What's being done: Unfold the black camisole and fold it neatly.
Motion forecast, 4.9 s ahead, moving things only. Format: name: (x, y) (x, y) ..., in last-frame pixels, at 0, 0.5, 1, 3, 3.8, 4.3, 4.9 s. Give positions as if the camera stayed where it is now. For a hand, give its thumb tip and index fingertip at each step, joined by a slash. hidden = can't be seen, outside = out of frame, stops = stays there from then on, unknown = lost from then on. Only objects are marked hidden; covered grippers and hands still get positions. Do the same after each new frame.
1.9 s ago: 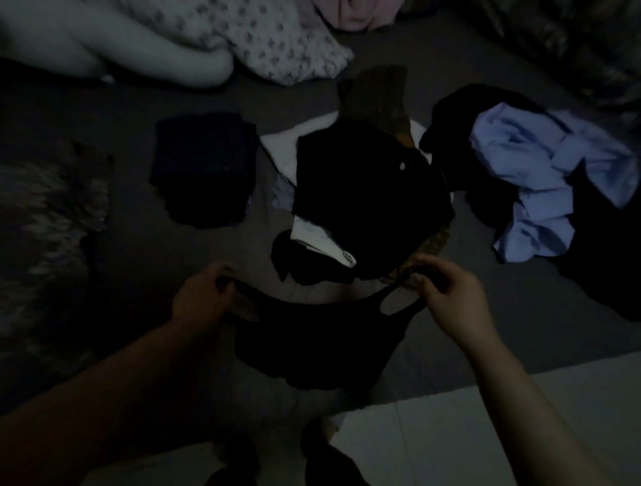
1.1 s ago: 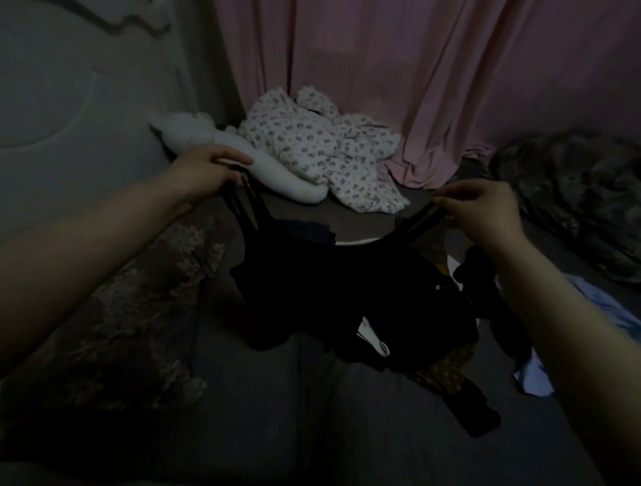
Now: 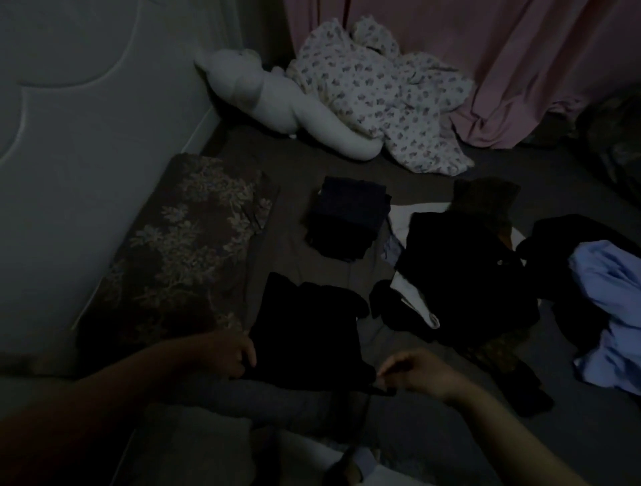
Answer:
black camisole: (309, 336) (310, 305) (308, 323) (287, 341) (286, 340) (316, 286) (327, 323)
left hand: (241, 370)/(247, 360) (257, 270)/(260, 260) (270, 338)/(252, 343) (258, 376)/(272, 381) (281, 334)/(278, 339) (301, 296)/(299, 292) (308, 328)/(306, 333)
right hand: (380, 383)/(379, 382) (378, 285)/(380, 281) (345, 348)/(349, 354) (269, 374)/(273, 350) (309, 337)/(308, 334) (348, 292)/(345, 308) (348, 332)/(350, 348)

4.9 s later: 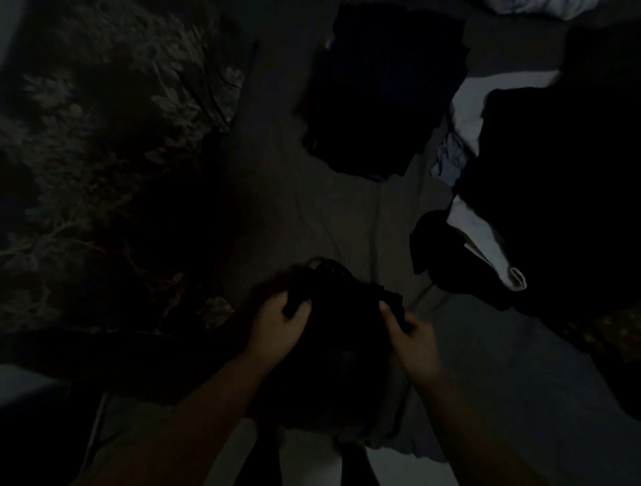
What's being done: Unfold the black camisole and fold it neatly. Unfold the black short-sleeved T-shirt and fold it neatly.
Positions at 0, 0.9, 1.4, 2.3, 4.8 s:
black camisole: (346, 311) (317, 198) (311, 196) stops
black T-shirt: (561, 200) (561, 200) (561, 200) (584, 208) (517, 314)
left hand: (311, 299)/(307, 303) (290, 195)/(274, 164) (360, 235)/(347, 211) (551, 296)/(537, 285) (452, 234)/(469, 256)
right hand: (378, 305)/(381, 332) (334, 213)/(351, 199) (397, 291)/(401, 284) (566, 285)/(564, 260) outside

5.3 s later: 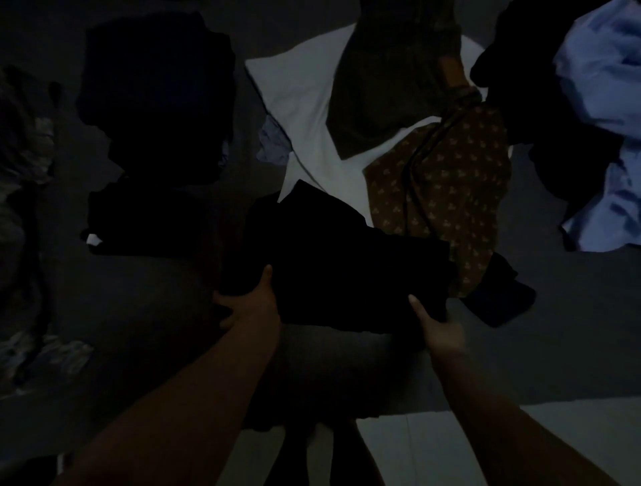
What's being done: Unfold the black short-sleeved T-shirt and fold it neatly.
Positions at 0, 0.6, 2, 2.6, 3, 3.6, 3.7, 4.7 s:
black T-shirt: (346, 269) (369, 320) (329, 325) (296, 332) (236, 348) (242, 342) (246, 341) (236, 314)
left hand: (274, 261)/(229, 289) (272, 312)/(263, 298) (238, 311)/(227, 310) (327, 348)/(331, 314) (205, 347)/(218, 338) (192, 329)/(225, 322) (196, 327)/(222, 324) (234, 332)/(235, 328)
right hand: (411, 294)/(423, 303) (460, 381)/(468, 400) (405, 288)/(419, 279) (358, 311)/(363, 277) (228, 337)/(242, 293) (208, 346)/(217, 305) (212, 345)/(219, 307) (263, 323)/(273, 296)

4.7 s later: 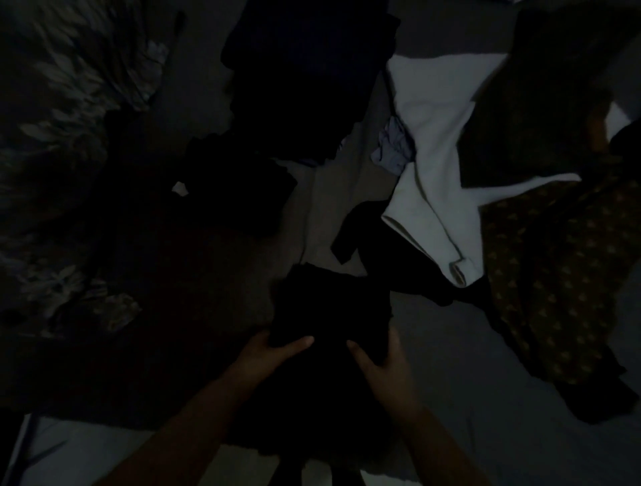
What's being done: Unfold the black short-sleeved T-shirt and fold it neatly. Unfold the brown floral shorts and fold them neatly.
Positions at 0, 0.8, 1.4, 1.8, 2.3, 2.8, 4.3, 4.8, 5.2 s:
black T-shirt: (330, 326) (337, 223) (344, 209) (338, 219) (329, 234) stops
brown floral shorts: (556, 276) (556, 276) (556, 276) (556, 276) (556, 265) (557, 309) (454, 365) (460, 375) outside
left hand: (312, 342)/(310, 337) (334, 214)/(336, 218) (351, 214)/(331, 182) (339, 235)/(327, 210) (340, 232)/(332, 201) (525, 389)/(485, 322) (511, 479)/(484, 410) (452, 433)/(422, 409) outside/(450, 431)
right hand: (348, 342)/(363, 314) (453, 316)/(425, 271) (369, 208)/(383, 180) (359, 221)/(366, 194) (576, 330)/(568, 332) (445, 384)/(442, 353) (513, 406)/(510, 388) (542, 392)/(522, 386) outside

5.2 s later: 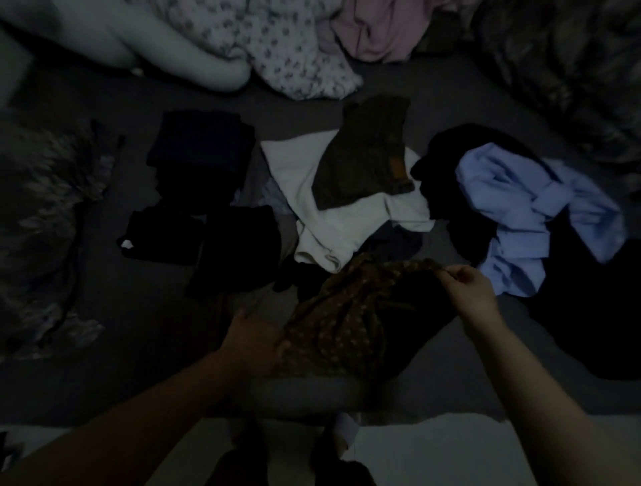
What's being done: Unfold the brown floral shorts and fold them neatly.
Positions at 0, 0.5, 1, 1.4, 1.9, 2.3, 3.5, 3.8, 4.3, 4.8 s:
brown floral shorts: (356, 321) (407, 309) (387, 276) (387, 194) (405, 110) (415, 98) (396, 242) (390, 208) (410, 151) (341, 279)
left hand: (297, 337)/(281, 336) (338, 280)/(320, 269) (263, 184)/(255, 181) (222, 40)/(259, 57) outside outside (259, 113)/(263, 116) (268, 80)/(294, 75) (263, 165)/(268, 154) (247, 351)/(249, 337)
right hand: (433, 271)/(433, 285) (501, 216)/(491, 219) (594, 168)/(576, 173) (640, 99)/(605, 106) outside outside (571, 172)/(549, 165) (548, 134)/(529, 120) (542, 199)/(529, 185) (422, 365)/(415, 354)

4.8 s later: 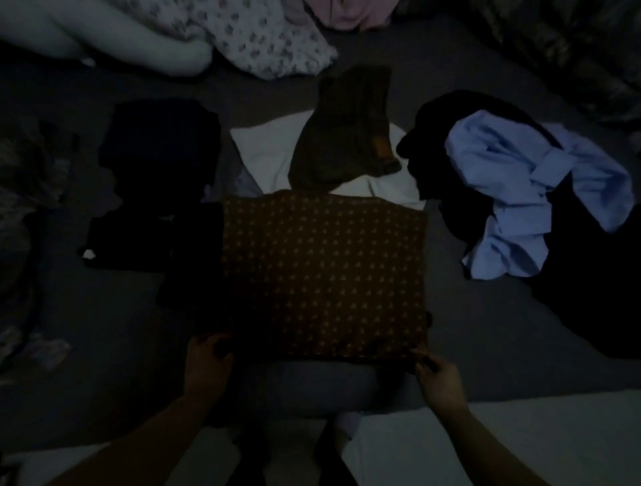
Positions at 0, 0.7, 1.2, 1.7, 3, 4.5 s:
brown floral shorts: (322, 276) (336, 238) (324, 241) (319, 227) (290, 231) (295, 251)
left hand: (224, 363)/(226, 346) (265, 190)/(266, 193) (343, 266)/(343, 256) (362, 254)/(361, 234) (312, 250)/(305, 237) (274, 261)/(276, 273)
right hand: (416, 363)/(408, 351) (394, 196)/(394, 201) (397, 250)/(386, 263) (374, 206)/(375, 202) (344, 242)/(346, 249) (295, 242)/(293, 242)

